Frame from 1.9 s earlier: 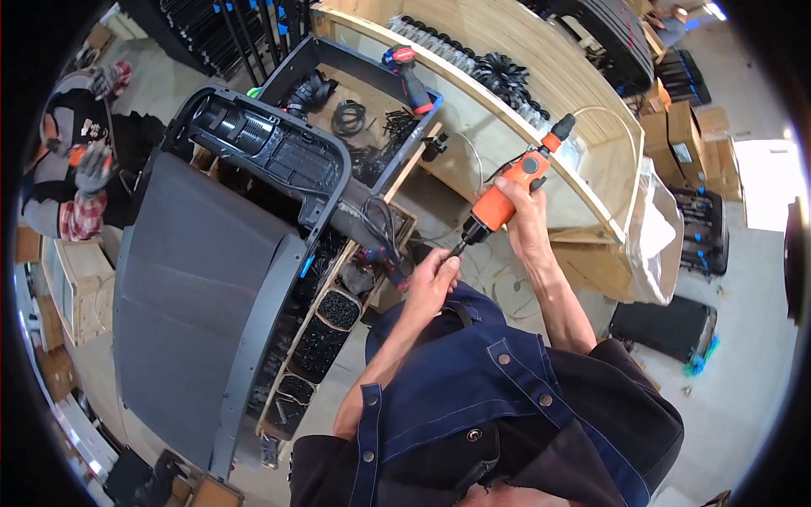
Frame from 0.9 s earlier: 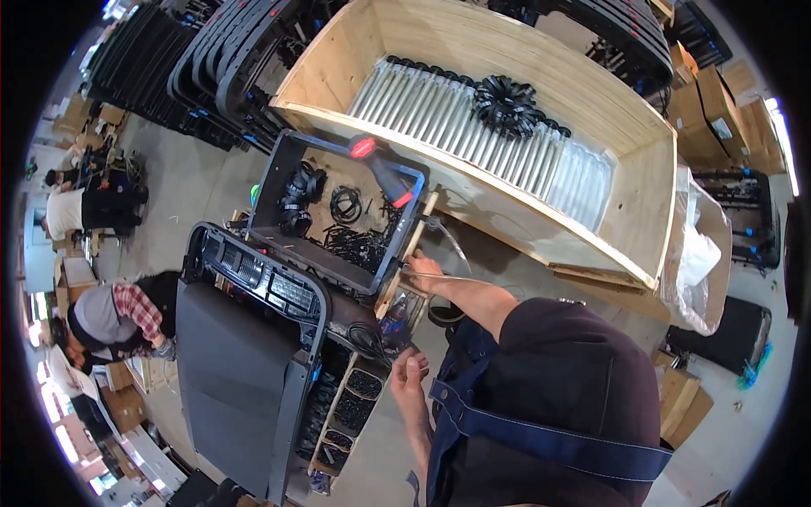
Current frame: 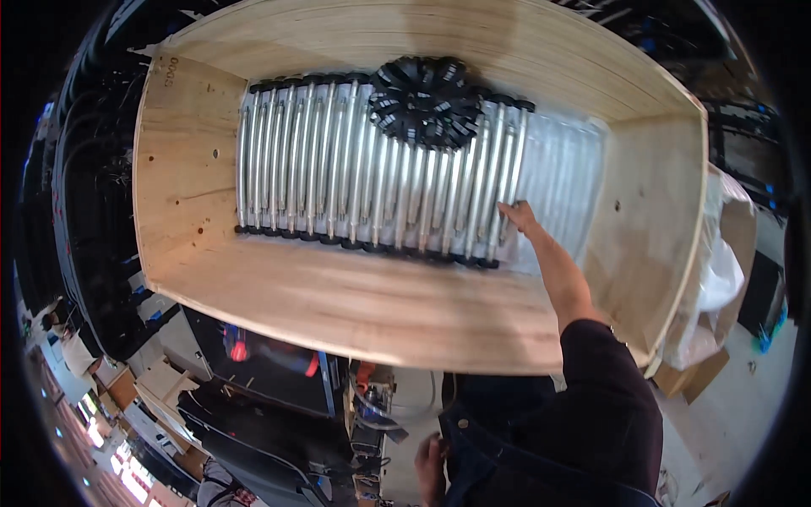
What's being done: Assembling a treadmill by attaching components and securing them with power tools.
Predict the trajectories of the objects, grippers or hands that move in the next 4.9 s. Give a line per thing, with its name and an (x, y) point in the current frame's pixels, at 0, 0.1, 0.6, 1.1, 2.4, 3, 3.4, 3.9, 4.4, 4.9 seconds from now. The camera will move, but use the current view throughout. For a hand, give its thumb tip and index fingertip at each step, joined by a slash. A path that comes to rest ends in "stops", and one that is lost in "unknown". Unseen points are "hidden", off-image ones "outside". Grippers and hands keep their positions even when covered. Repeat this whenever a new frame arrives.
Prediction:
steel roller with black pulley: (512, 184) (527, 179) (527, 160) outside (304, 481) (307, 494) (232, 485) (192, 448) (213, 466) (206, 467)
black drive belt loop: hidden hidden hidden hidden (288, 477) (303, 487) (195, 430) (162, 412) hidden hidden
left hand: (432, 439)/(439, 434) (436, 441)/(441, 435) (436, 427)/(440, 413) outside (311, 482)/(302, 458) (298, 496)/(294, 477) (199, 466)/(197, 464) (211, 458)/(208, 457) (302, 498)/(303, 496) (314, 482)/(319, 482)
right hand: (499, 206)/(511, 208) (494, 205)/(512, 207) (528, 205)/(535, 206) (394, 479)/(380, 463) (279, 484)/(286, 475) (307, 494)/(289, 483) (204, 446)/(199, 418) (162, 424)/(172, 407) (208, 468)/(209, 445) (198, 453)/(199, 431)

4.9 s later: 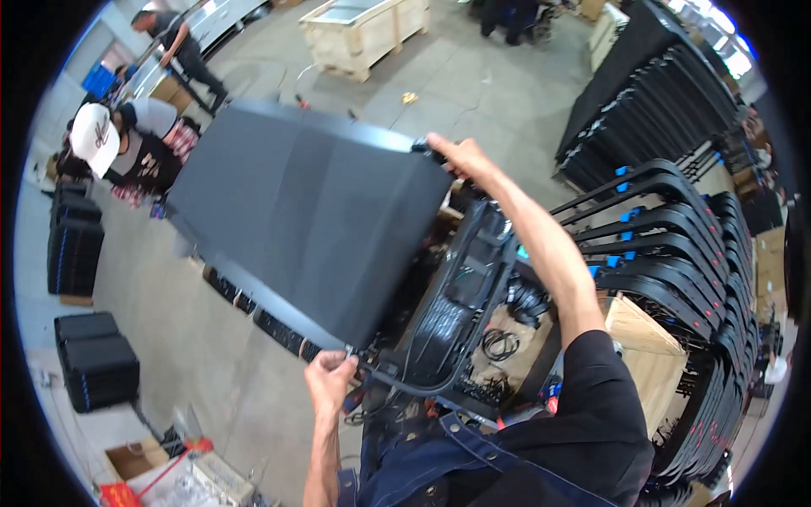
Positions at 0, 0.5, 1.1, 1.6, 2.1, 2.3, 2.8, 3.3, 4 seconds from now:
steel roller with black pulley: (421, 152) (470, 176) (377, 356) (372, 354) hidden hidden hidden hidden hidden
blue and red cordless drill with long bit: (542, 403) (542, 403) (542, 403) (542, 403) (542, 403) (542, 403) (542, 403) (542, 403) (487, 455)
left hand: (354, 357)/(349, 358) (378, 376)/(372, 375) (379, 364)/(367, 360) (379, 366)/(366, 359) (383, 354)/(402, 351) (388, 350)/(396, 354) (378, 350)/(387, 351) stops
right hand: (433, 136)/(453, 161) (487, 172)/(494, 192) (517, 244)/(519, 240) (465, 366)/(474, 358) (467, 386)/(467, 379) (430, 386)/(433, 384) (405, 378)/(408, 372) (474, 394)/(489, 392) (455, 455)/(474, 441)

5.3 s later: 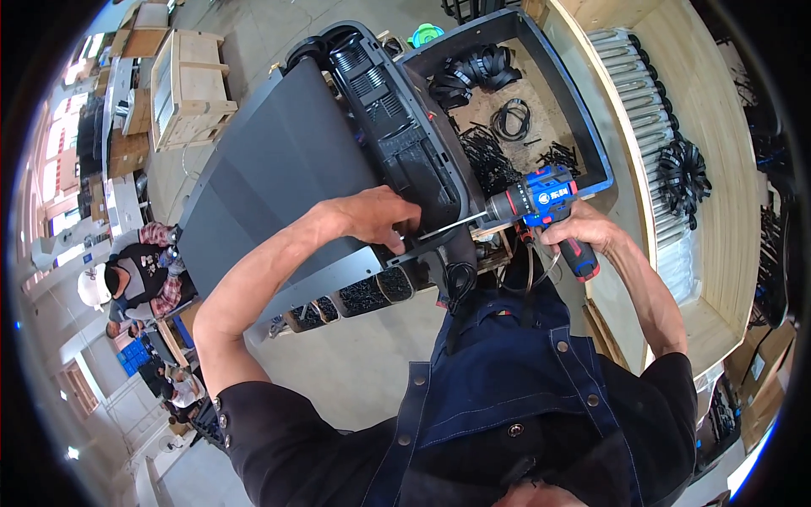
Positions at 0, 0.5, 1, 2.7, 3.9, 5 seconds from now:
blue and red cordless drill with long bit: (547, 205) (543, 195) (617, 155) (580, 160) stops
black treadmill: (304, 171) (304, 171) (304, 171) (292, 187) (268, 213) (316, 187)
left hand: (403, 243)/(412, 223) (306, 239)/(290, 230) (301, 261)/(287, 253) (252, 274)/(246, 265) (265, 305)/(258, 292) (208, 178)/(209, 183)
right hand: (546, 241)/(539, 226) (545, 230)/(534, 209) (594, 161)/(604, 143) (386, 193)/(389, 190) (377, 228)/(363, 228) (394, 268)/(382, 263)

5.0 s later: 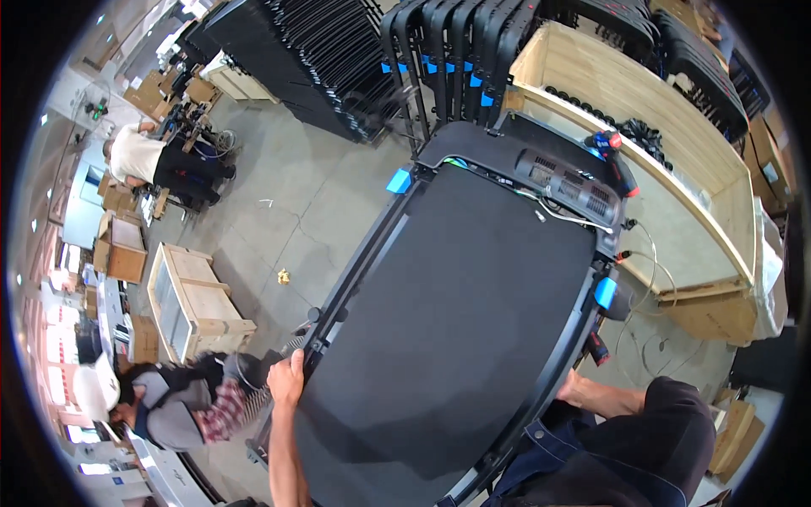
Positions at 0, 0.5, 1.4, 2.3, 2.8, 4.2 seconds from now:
blue and red cordless drill with short bit: (596, 345) (596, 345) (582, 321) (619, 338) (626, 327) (647, 276)
left hand: (292, 355)/(288, 368) (364, 398)/(339, 385) (553, 409)/(545, 406) (564, 381)/(560, 380) (557, 384)/(564, 376) (457, 329)/(450, 322)
right hand: (545, 360)/(532, 365) (561, 415)/(563, 418) (577, 339)/(586, 303) (634, 349)/(613, 339) (637, 342)/(609, 328) (640, 309)/(627, 300)

